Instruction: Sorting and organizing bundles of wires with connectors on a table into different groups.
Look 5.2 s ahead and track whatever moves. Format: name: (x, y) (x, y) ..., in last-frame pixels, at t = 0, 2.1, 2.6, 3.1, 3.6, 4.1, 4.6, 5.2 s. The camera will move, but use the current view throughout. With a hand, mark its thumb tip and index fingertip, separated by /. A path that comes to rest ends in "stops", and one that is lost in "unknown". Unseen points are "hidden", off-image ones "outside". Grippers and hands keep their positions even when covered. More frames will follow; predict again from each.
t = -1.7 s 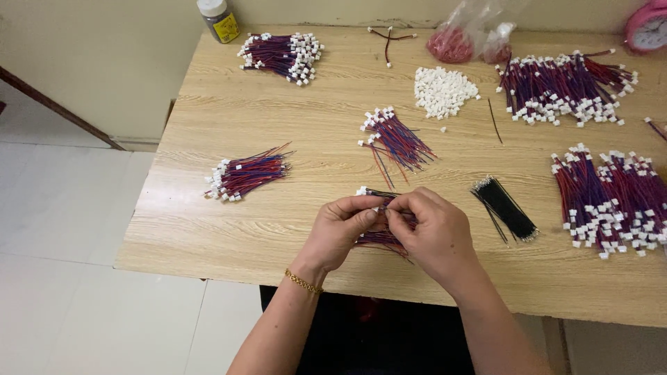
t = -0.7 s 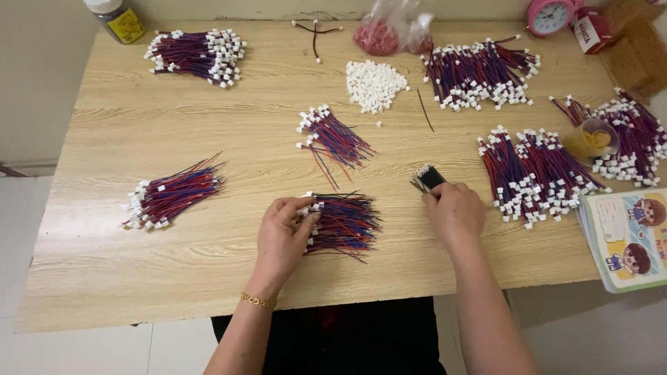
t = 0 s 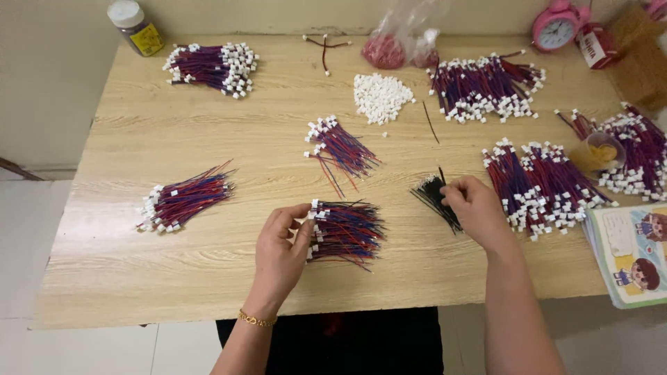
small bunch of black wires: (447, 191) hidden hidden hidden (350, 215) (349, 220) (345, 221) (403, 182)

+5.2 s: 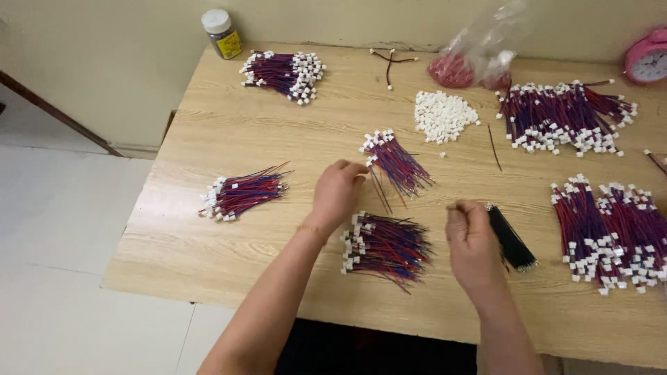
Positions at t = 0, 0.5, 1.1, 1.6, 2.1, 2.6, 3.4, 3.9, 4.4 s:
small bunch of black wires: (460, 217) (439, 227) (418, 234) (408, 249) (413, 250) (409, 249) (402, 247) (410, 228) (446, 216)
red and blue wire with white connector: (378, 187) (388, 187) (366, 188) (398, 245) (395, 253) (391, 252) (391, 244) (391, 222) hidden
left hand: (363, 180)/(367, 173) (369, 173)/(374, 173) (345, 190)/(348, 185) (379, 240)/(380, 233) (371, 241)/(376, 231) (370, 244)/(374, 232) (372, 240)/(377, 230) (374, 223)/(377, 214) (375, 173)/(375, 165)
right hand: (455, 211)/(450, 212) (424, 222)/(422, 222) (406, 228)/(406, 226) (392, 247)/(389, 243) (396, 248)/(396, 243) (391, 250)/(392, 246) (385, 243)/(390, 242) (398, 220)/(396, 221) (439, 215)/(439, 209)

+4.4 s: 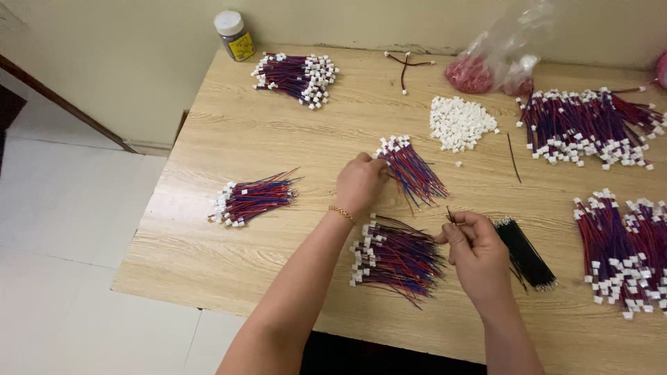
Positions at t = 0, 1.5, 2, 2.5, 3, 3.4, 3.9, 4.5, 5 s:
small bunch of black wires: (459, 227) (425, 258) (420, 261) (421, 248) (446, 230) (448, 231) (455, 238) (407, 247) (399, 259)
red and blue wire with white connector: (399, 189) (400, 252) (399, 258) (401, 240) hidden hidden hidden hidden hidden
red and blue wire with white connector: hidden hidden hidden hidden hidden (402, 179) (404, 180) (385, 237) (383, 250)
left hand: (385, 178)/(386, 169) (383, 246)/(388, 235) (383, 251)/(388, 241) (380, 238)/(383, 228) (389, 173)/(387, 165) (396, 165)/(394, 156) (393, 181)/(384, 174) (366, 238)/(368, 225) (364, 247)/(368, 236)
right hand: (450, 226)/(451, 219) (406, 251)/(406, 248) (403, 258)/(402, 259) (412, 243)/(408, 240) (432, 227)/(429, 220) (435, 228)/(432, 224) (439, 229)/(436, 225) (392, 241)/(388, 236) (387, 255)/(384, 254)

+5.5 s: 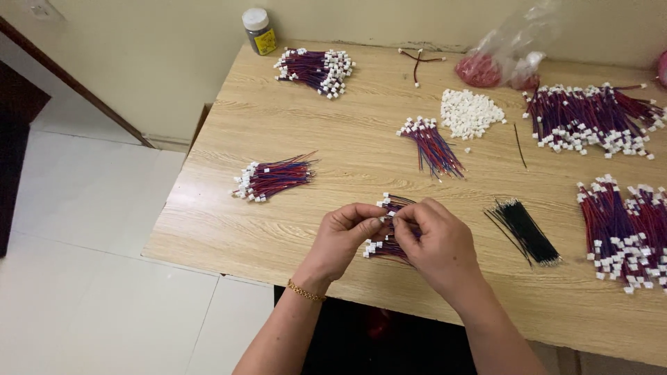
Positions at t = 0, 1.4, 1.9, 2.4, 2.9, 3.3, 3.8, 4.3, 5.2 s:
bundle of red and blue wires with white connectors: (432, 145) (432, 145) (432, 145) (432, 145) (434, 144) (420, 160) (406, 170) stops
small bunch of black wires: hidden hidden (496, 226) (550, 198) (508, 220) (485, 217) (468, 222) (474, 227) (439, 229)
red and blue wire with white connector: (397, 221) (418, 217) hidden hidden hidden hidden hidden hidden hidden
red and blue wire with white connector: hidden hidden hidden hidden hidden hidden hidden (402, 156) (420, 217)
left hand: (378, 221)/(382, 212) (397, 217)/(402, 208) (380, 218)/(381, 207) (373, 204)/(375, 194) (420, 142)/(436, 119) (412, 150)/(411, 142) (384, 162)/(388, 158) (385, 145)/(390, 145) (405, 217)/(407, 215)
right hand: (398, 220)/(399, 220) (432, 219)/(432, 208) (491, 227)/(498, 227) (548, 196)/(544, 200) (500, 216)/(496, 212) (478, 216)/(474, 212) (459, 221)/(458, 219) (464, 224)/(460, 225) (423, 226)/(420, 224)

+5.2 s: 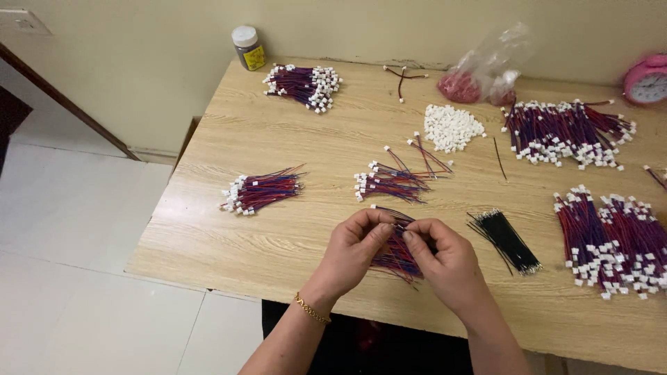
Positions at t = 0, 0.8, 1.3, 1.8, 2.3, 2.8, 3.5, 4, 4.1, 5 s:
small bunch of black wires: (423, 239) (419, 239) (412, 239) (411, 239) (409, 240) (423, 219) (435, 208) (425, 213) (422, 220) (414, 227)
red and blue wire with white connector: (400, 162) (400, 162) (400, 162) (400, 162) (400, 162) (400, 162) (398, 146) (405, 199) (406, 209) (392, 219)
left hand: (390, 227)/(392, 225) (374, 229)/(381, 220) (375, 231)/(380, 224) (375, 231)/(382, 225) (382, 237)/(387, 231) (371, 180)/(373, 176) (381, 141)/(383, 136) (388, 201)/(394, 195) (387, 207)/(392, 202) (372, 217)/(378, 207)
right hand: (408, 236)/(405, 234) (402, 237)/(401, 235) (398, 240)/(400, 237) (395, 239)/(400, 236) (394, 239)/(398, 238) (414, 210)/(409, 211) (428, 208)/(423, 211) (416, 211)/(413, 213) (410, 216)/(408, 217) (397, 224)/(398, 223)

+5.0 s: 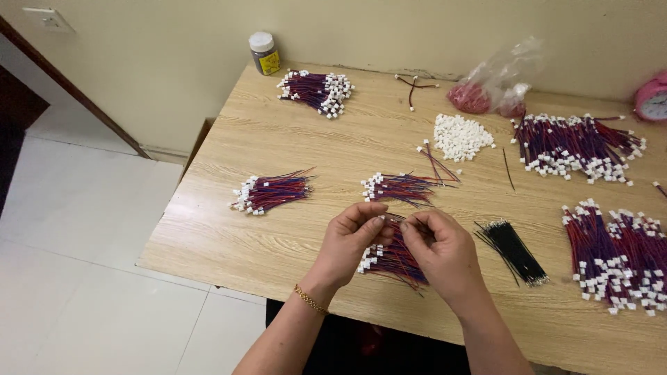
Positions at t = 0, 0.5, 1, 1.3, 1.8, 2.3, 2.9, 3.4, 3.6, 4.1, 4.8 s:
small bunch of black wires: (421, 230) (417, 231) (418, 234) (418, 233) (417, 233) (413, 235) (416, 236) (470, 222) (463, 215) (437, 214) (422, 234)
red and blue wire with white connector: (439, 165) (439, 165) (439, 165) (439, 165) (439, 165) (439, 165) (439, 165) (438, 171) (436, 171) (417, 202) (405, 228)
left hand: (379, 220)/(385, 211) (382, 226)/(389, 218) (386, 230)/(392, 222) (385, 230)/(392, 223) (384, 230)/(389, 224) (384, 232)/(387, 226) (383, 195)/(386, 186) (414, 157)/(419, 157) (415, 156)/(414, 159) (395, 198)/(400, 191) (381, 224)/(388, 218)
right hand: (404, 227)/(406, 226) (403, 229)/(403, 228) (402, 231)/(406, 230) (403, 229)/(405, 229) (403, 229)/(406, 229) (399, 234)/(400, 234) (406, 229)/(403, 231) (462, 218)/(459, 221) (451, 210)/(448, 215) (424, 209)/(422, 206) (406, 228)/(405, 229)

